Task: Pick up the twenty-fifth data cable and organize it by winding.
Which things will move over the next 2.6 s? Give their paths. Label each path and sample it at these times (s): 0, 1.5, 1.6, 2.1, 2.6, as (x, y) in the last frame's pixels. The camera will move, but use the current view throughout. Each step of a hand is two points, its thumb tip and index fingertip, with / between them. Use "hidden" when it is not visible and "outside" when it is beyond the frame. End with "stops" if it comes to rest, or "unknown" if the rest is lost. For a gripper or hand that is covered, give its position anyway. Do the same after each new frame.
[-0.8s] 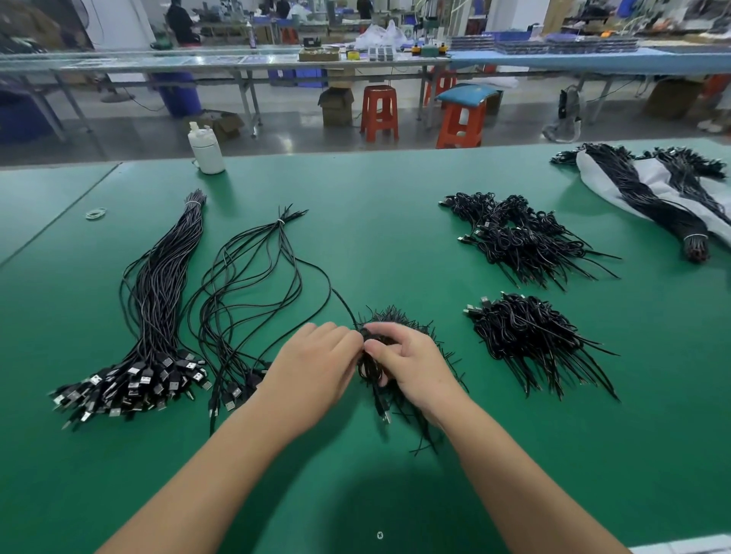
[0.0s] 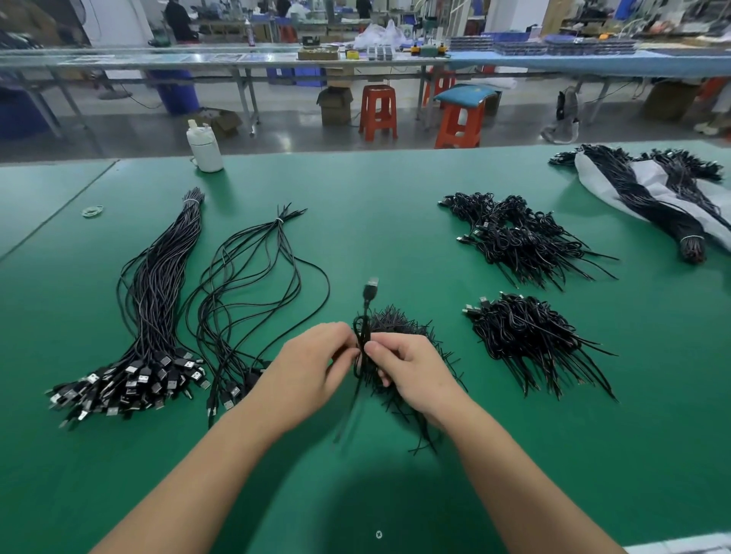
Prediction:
coiled black USB cable: (363, 338) (364, 344) (367, 340) (432, 312) (512, 308)
left hand: (354, 351)/(350, 352) (369, 362)/(368, 359) (367, 358)/(365, 355) (340, 365)/(339, 339) (309, 384)/(308, 363)
right hand: (365, 343)/(355, 351) (372, 351)/(368, 338) (374, 348)/(369, 338) (435, 310)/(430, 327) (516, 306)/(536, 311)

